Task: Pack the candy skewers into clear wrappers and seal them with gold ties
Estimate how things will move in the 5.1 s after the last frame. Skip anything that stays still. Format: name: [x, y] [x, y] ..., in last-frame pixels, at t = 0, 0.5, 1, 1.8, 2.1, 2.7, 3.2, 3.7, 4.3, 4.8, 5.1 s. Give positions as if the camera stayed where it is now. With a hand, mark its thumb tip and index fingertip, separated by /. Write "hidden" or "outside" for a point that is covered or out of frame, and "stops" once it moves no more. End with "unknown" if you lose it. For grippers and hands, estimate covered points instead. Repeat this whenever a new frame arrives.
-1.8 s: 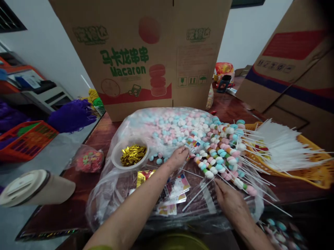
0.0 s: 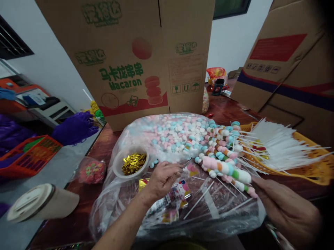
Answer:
clear printed wrapper: [187, 171] [178, 184] [176, 189] [182, 223] outside [187, 225] [168, 241] [155, 238] [124, 232] [102, 227] [108, 216]
pastel candy skewer: [226, 169] [210, 209] [201, 237] outside outside outside outside hidden outside outside [54, 247]
left hand: [180, 174]/[184, 175] [169, 187]/[174, 186] [167, 191]/[174, 190] outside/[194, 234] outside/[213, 214] [199, 241]/[193, 237] [172, 202]/[182, 210] [171, 219]/[169, 231] [134, 221]/[138, 221] [104, 203]/[108, 207] [107, 197]/[111, 198]
right hand: [257, 195]/[251, 183] [263, 209]/[243, 190] [259, 223]/[233, 204] unknown

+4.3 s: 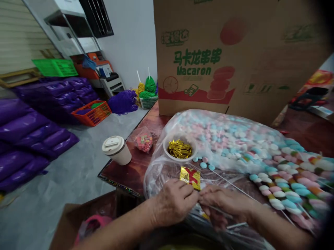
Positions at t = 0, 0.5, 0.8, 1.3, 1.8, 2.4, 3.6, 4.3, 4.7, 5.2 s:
clear printed wrapper: [181, 202] [161, 188] [167, 182] [166, 180] [172, 167] [198, 186] hidden [231, 241] [231, 188] outside
pastel candy skewer: [180, 205] [161, 190] [167, 185] [166, 183] [172, 169] [197, 189] hidden [231, 244] [231, 185] outside
gold twist tie: hidden hidden hidden [179, 145] [176, 146] [201, 168] [218, 181] [230, 208] [232, 209] hidden
left hand: [193, 199]/[193, 201] [164, 170]/[163, 174] [169, 167]/[168, 169] [166, 164]/[166, 165] [174, 152]/[174, 151] [208, 171]/[206, 175] [215, 177]/[208, 173] [234, 217]/[233, 220] [225, 199]/[225, 208] [255, 241]/[236, 233]
right hand: [199, 191]/[206, 206] [173, 141]/[175, 143] [185, 144]/[186, 145] [177, 144]/[179, 146] [178, 150]/[175, 150] [206, 175]/[198, 161] [233, 198]/[221, 197] [236, 212]/[237, 225] [245, 219]/[240, 231] outside

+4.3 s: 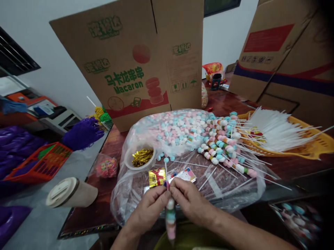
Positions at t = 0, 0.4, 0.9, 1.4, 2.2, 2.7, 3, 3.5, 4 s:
clear printed wrapper: [170, 212] [167, 172] [253, 182] hidden hidden hidden hidden hidden hidden
pastel candy skewer: [170, 215] [166, 169] [253, 182] hidden hidden hidden hidden hidden hidden
clear printed wrapper: hidden hidden [179, 181] [183, 174] [189, 173] [187, 172] [172, 156] [169, 161] [174, 175]
pastel candy skewer: hidden hidden hidden hidden hidden hidden hidden [197, 153] [198, 172]
left hand: [169, 193]/[173, 195] [163, 183]/[170, 189] [200, 199]/[192, 202] [182, 170]/[183, 173] [185, 183]/[183, 179] [180, 172]/[181, 174] [165, 167]/[168, 165] [160, 169]/[165, 166] [165, 175]/[169, 173]
right hand: [169, 189]/[175, 197] [172, 190]/[176, 200] [226, 180]/[221, 185] unknown

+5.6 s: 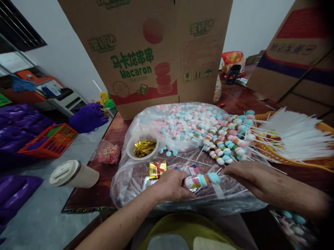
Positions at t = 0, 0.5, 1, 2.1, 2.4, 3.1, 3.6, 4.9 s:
clear printed wrapper: [191, 182] [196, 191] [195, 185] [199, 192] [198, 199] [195, 191] [197, 185] [192, 192]
pastel candy skewer: [202, 181] [201, 189] [207, 185] [211, 191] [207, 197] [202, 193] [201, 187] [195, 192]
left hand: [194, 199]/[187, 189] [209, 221]/[200, 189] [194, 191]/[193, 188] [209, 215]/[204, 201] [213, 227]/[207, 212] [201, 211]/[196, 201] [199, 191]/[197, 184] [209, 222]/[198, 197]
right hand: [236, 178]/[223, 178] [234, 181]/[220, 183] [250, 187]/[232, 188] [244, 184]/[232, 183] unknown

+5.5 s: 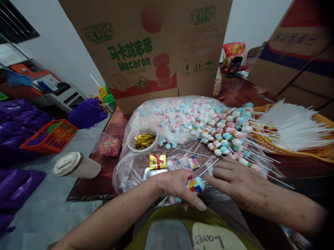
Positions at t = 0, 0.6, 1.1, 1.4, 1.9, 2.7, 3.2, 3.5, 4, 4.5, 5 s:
clear printed wrapper: [190, 187] [186, 180] [183, 172] [184, 174] [189, 185] [185, 177] [179, 193] [185, 186] [183, 180] stops
pastel candy skewer: [189, 188] [183, 181] [183, 172] [186, 173] [192, 183] [188, 177] [185, 189] [188, 185] [185, 180] [189, 179] [184, 179]
left hand: [208, 214]/[202, 196] [188, 197]/[189, 189] [192, 182]/[182, 172] [186, 179]/[174, 179] [190, 177]/[192, 179] [186, 169]/[190, 166] [184, 187]/[185, 188] [183, 181]/[186, 183] [183, 171]/[186, 170] [189, 172]/[189, 177] [190, 190]/[187, 178]
right hand: [218, 181]/[206, 181] [216, 169]/[209, 175] [221, 173]/[211, 177] [228, 176]/[216, 180] [233, 178]/[220, 184] [229, 176]/[213, 181] [215, 186]/[206, 194] [223, 187]/[211, 195] [221, 181]/[211, 188] [222, 180]/[211, 187] [221, 175]/[206, 179]

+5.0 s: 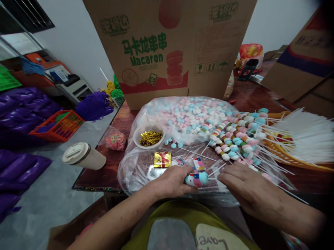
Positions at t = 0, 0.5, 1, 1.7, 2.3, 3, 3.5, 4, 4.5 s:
clear printed wrapper: [192, 180] [196, 181] [196, 177] [195, 175] [194, 184] [197, 172] [195, 171] [189, 172] [184, 166]
pastel candy skewer: [192, 180] [193, 181] [195, 177] [197, 175] [197, 184] [200, 173] [198, 171] [188, 173] [182, 167]
left hand: [197, 192]/[194, 180] [206, 204]/[197, 187] [192, 188]/[194, 179] [193, 186]/[199, 174] [210, 207]/[208, 192] [200, 177]/[200, 178] [190, 161]/[192, 163] [195, 180]/[193, 174] [192, 169]/[191, 168]
right hand: [233, 181]/[217, 183] [226, 177]/[220, 184] [229, 175]/[222, 181] [236, 173]/[222, 173] [224, 182]/[210, 182] [230, 177]/[219, 180] [220, 176]/[205, 175] [209, 174]/[203, 176] [202, 161]/[198, 162]

